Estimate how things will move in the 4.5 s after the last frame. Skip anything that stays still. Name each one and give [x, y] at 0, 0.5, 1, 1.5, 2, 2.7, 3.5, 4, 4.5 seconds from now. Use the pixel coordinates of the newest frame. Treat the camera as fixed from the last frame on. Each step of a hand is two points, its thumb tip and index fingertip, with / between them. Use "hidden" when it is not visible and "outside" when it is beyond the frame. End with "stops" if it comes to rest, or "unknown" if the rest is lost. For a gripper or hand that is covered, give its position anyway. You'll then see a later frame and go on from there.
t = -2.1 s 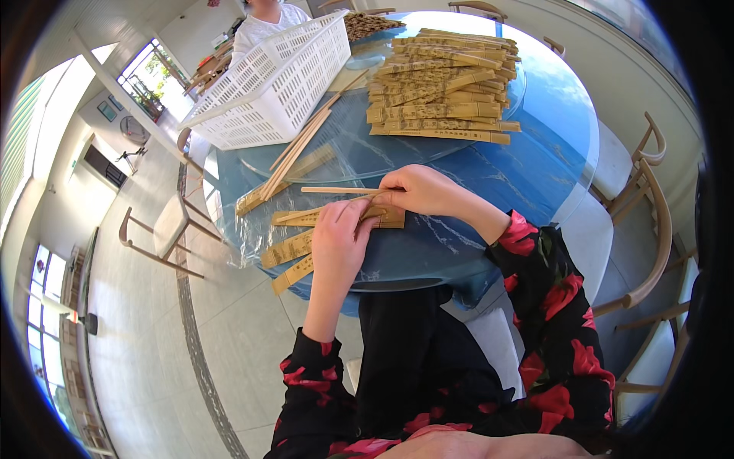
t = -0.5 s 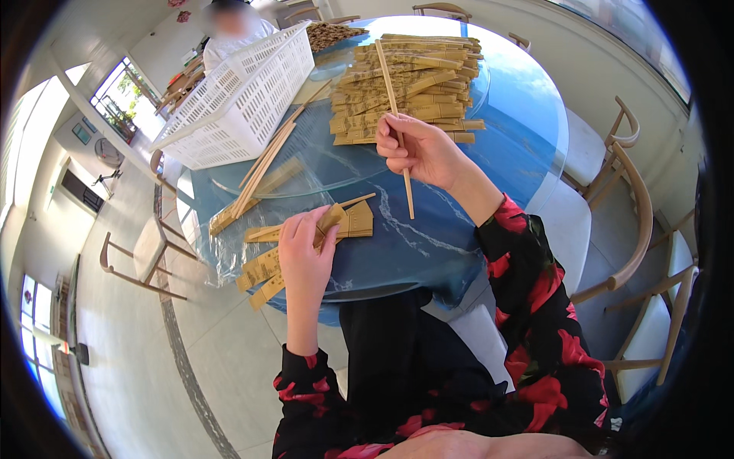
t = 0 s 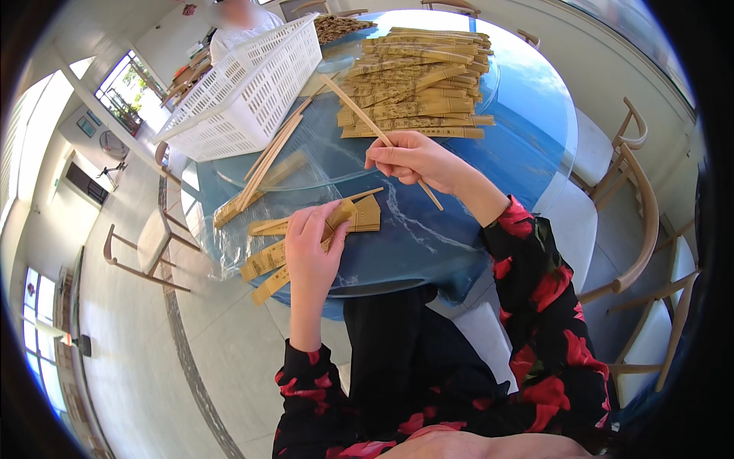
wooden chopstick: [384, 140] [348, 196] [353, 199] [352, 204] [352, 204] [413, 118] [387, 149] [384, 152] [366, 189]
left hand: [341, 222]/[334, 204] [351, 225]/[342, 206] [352, 225]/[346, 212] [357, 231]/[348, 215] [352, 229]/[348, 217] [341, 223]/[334, 210] [332, 222]/[328, 206] [328, 217]/[316, 211] [320, 218]/[315, 217]
right hand: [371, 150]/[372, 165] [364, 211]/[364, 215] [363, 219]/[370, 215] [358, 223]/[367, 218] [358, 222]/[366, 216] [406, 105]/[397, 136] [367, 164]/[364, 171] [362, 168]/[356, 174] [349, 200]/[338, 191]

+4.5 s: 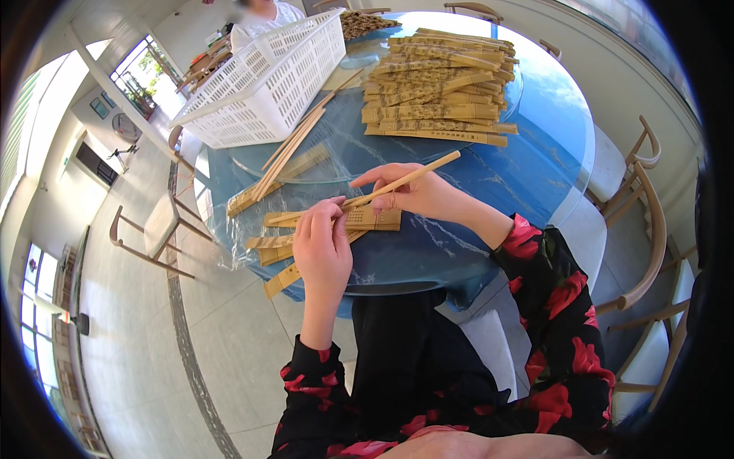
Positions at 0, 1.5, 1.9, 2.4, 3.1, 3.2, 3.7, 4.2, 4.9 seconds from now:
wooden chopstick: [388, 188] [338, 203] [340, 205] hidden hidden hidden hidden hidden hidden
wooden chopstick: [333, 207] [333, 207] [333, 207] [333, 207] [333, 207] [333, 207] [340, 204] [337, 202] [451, 150]
printed brown paper chopstick sleeve: [304, 236] [294, 248] [293, 250] [303, 243] [317, 228] [316, 228] [302, 229] stops
left hand: [338, 213]/[334, 212] [330, 214]/[327, 215] [331, 218]/[329, 218] [350, 234]/[353, 230] [353, 226]/[333, 214] [353, 228]/[333, 216] [326, 218]/[310, 213] stops
right hand: [370, 198]/[359, 188] [388, 183]/[378, 176] [392, 163]/[365, 172] [371, 211]/[373, 231] [378, 211]/[382, 222] [378, 212]/[383, 223] [396, 183]/[393, 182] [398, 186]/[401, 184] [502, 77]/[492, 77]

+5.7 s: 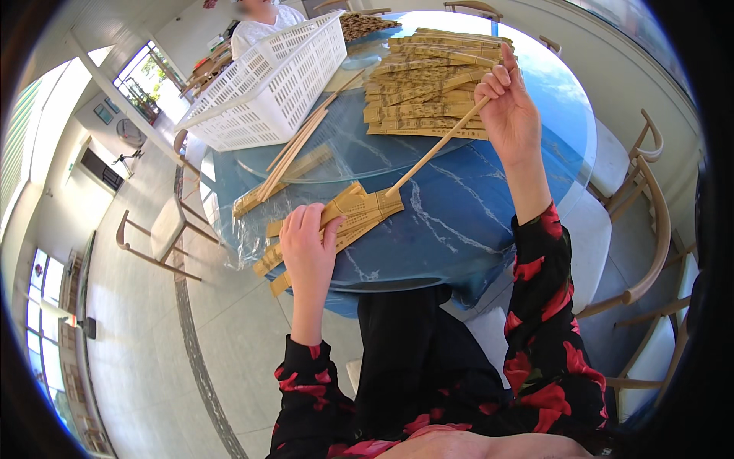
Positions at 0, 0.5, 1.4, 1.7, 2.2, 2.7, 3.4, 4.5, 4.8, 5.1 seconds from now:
wooden chopstick: [447, 138] [413, 156] [409, 141] [411, 141] [398, 177] [368, 192] [366, 198] hidden hidden hidden
printed brown paper chopstick sleeve: [309, 227] [338, 235] [301, 232] [301, 232] [323, 227] [308, 238] [313, 234] [321, 236] [316, 237] [319, 232]
left hand: [339, 218]/[322, 211] [371, 240]/[358, 223] [328, 215]/[312, 208] [329, 215]/[311, 208] [349, 222]/[334, 210] [342, 220]/[325, 211] [334, 227]/[333, 208] [355, 228]/[349, 214] [350, 228]/[349, 214] [355, 223]/[349, 201]
right hand: [514, 70]/[495, 47] [466, 86]/[454, 81] [410, 143]/[400, 135] [412, 143]/[403, 138] [385, 194]/[376, 186] [405, 160]/[407, 158] [389, 167]/[385, 183] [375, 209]/[357, 213] [369, 212]/[357, 214] [363, 204]/[360, 203]

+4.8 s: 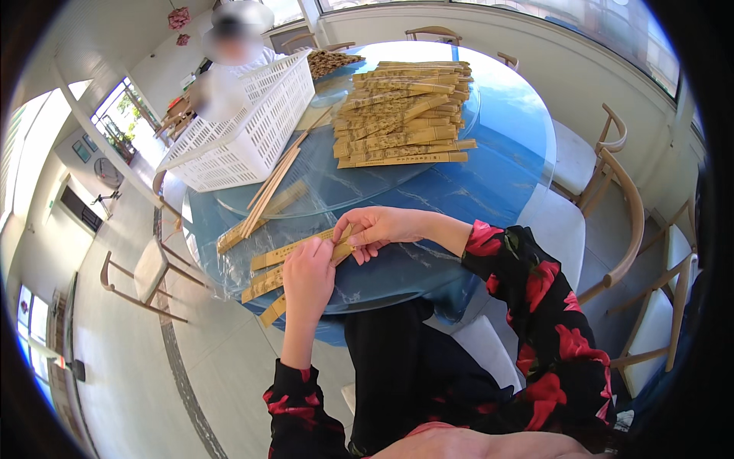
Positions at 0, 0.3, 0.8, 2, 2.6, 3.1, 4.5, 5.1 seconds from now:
printed brown paper chopstick sleeve: [300, 265] [304, 261] [398, 105] [403, 118] stops
wooden chopstick: hidden hidden hidden [266, 194] [324, 196] [343, 191] [356, 201] [375, 199]
printed brown paper chopstick sleeve: [309, 279] [309, 279] [309, 279] [309, 279] [309, 279] [309, 279] [309, 279] [344, 276]
left hand: [332, 256]/[330, 243] [336, 251]/[329, 231] [337, 253]/[327, 237] [249, 222]/[250, 215] [302, 226]/[299, 227] [304, 225]/[299, 230] [313, 223]/[310, 225] [314, 312]/[327, 288]
right hand: [348, 239]/[337, 242] [342, 232]/[339, 232] [436, 102]/[438, 97] [362, 203]/[357, 206] [356, 210]/[326, 188] [381, 192]/[373, 152] [347, 215]/[331, 208] [352, 227]/[349, 221]

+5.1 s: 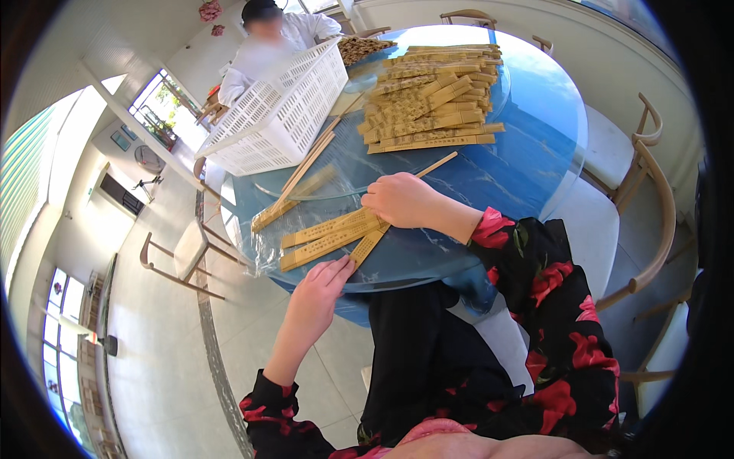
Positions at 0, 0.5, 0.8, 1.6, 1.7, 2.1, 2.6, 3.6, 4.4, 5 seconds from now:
wooden chopstick: [401, 184] [399, 166] [391, 190] [400, 177] [399, 177] [403, 171] [399, 192] [393, 207] [401, 190] [405, 204]
printed brown paper chopstick sleeve: [358, 256] [310, 238] [327, 213] [323, 202] [319, 202] [330, 200] [305, 212] [326, 224] [331, 205] [332, 224]
left hand: [337, 291]/[350, 268] [320, 220]/[323, 215] [336, 214]/[329, 213] [316, 213]/[314, 211] [312, 213]/[310, 211] [331, 212]/[326, 216] [302, 213]/[308, 198] [361, 222]/[358, 222] [381, 237]/[378, 235] [374, 228]/[370, 207]
right hand: [379, 211]/[377, 205] [377, 173]/[378, 170] [367, 200]/[363, 199] [382, 191]/[375, 184] [383, 188]/[374, 182] [387, 171]/[376, 171] [373, 195]/[373, 205] [377, 221]/[377, 225] [383, 198]/[385, 197] [385, 214]/[387, 212]

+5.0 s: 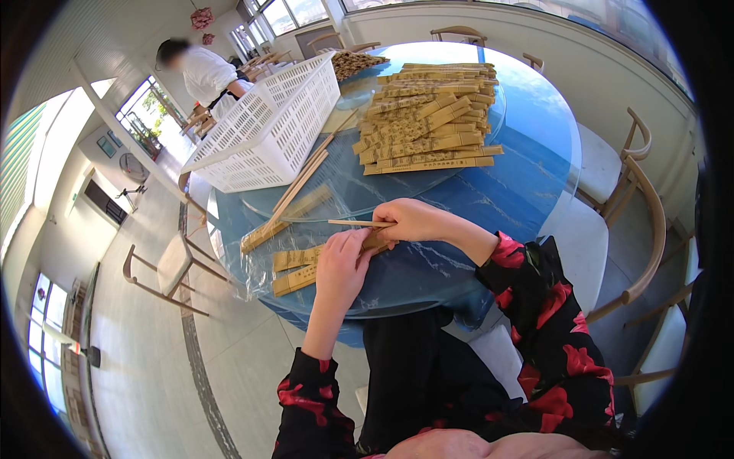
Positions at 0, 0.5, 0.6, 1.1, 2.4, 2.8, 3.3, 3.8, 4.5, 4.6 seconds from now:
wooden chopstick: [401, 226] [400, 226] [403, 224] [405, 222] [408, 210] [406, 215] [407, 217] [385, 221] [350, 230] [346, 231]
printed brown paper chopstick sleeve: [333, 250] [329, 257] [328, 257] [327, 264] [330, 263] [323, 267] [320, 267] [319, 266] [313, 253] [309, 256]
left hand: [369, 250]/[365, 230] [372, 251]/[366, 235] [372, 251]/[367, 236] [367, 247]/[361, 233] [365, 247]/[358, 232] [360, 249]/[359, 235] [360, 243]/[356, 238] [349, 241]/[345, 238] [344, 235]/[342, 236] [340, 235]/[337, 237]
right hand: [381, 236]/[382, 234] [378, 239]/[379, 239] [380, 236]/[383, 236] [373, 234]/[385, 232] [387, 227]/[383, 222] [377, 234]/[374, 225] [384, 229]/[384, 226] [391, 213]/[394, 210] [380, 206]/[376, 213] [382, 199]/[376, 210]

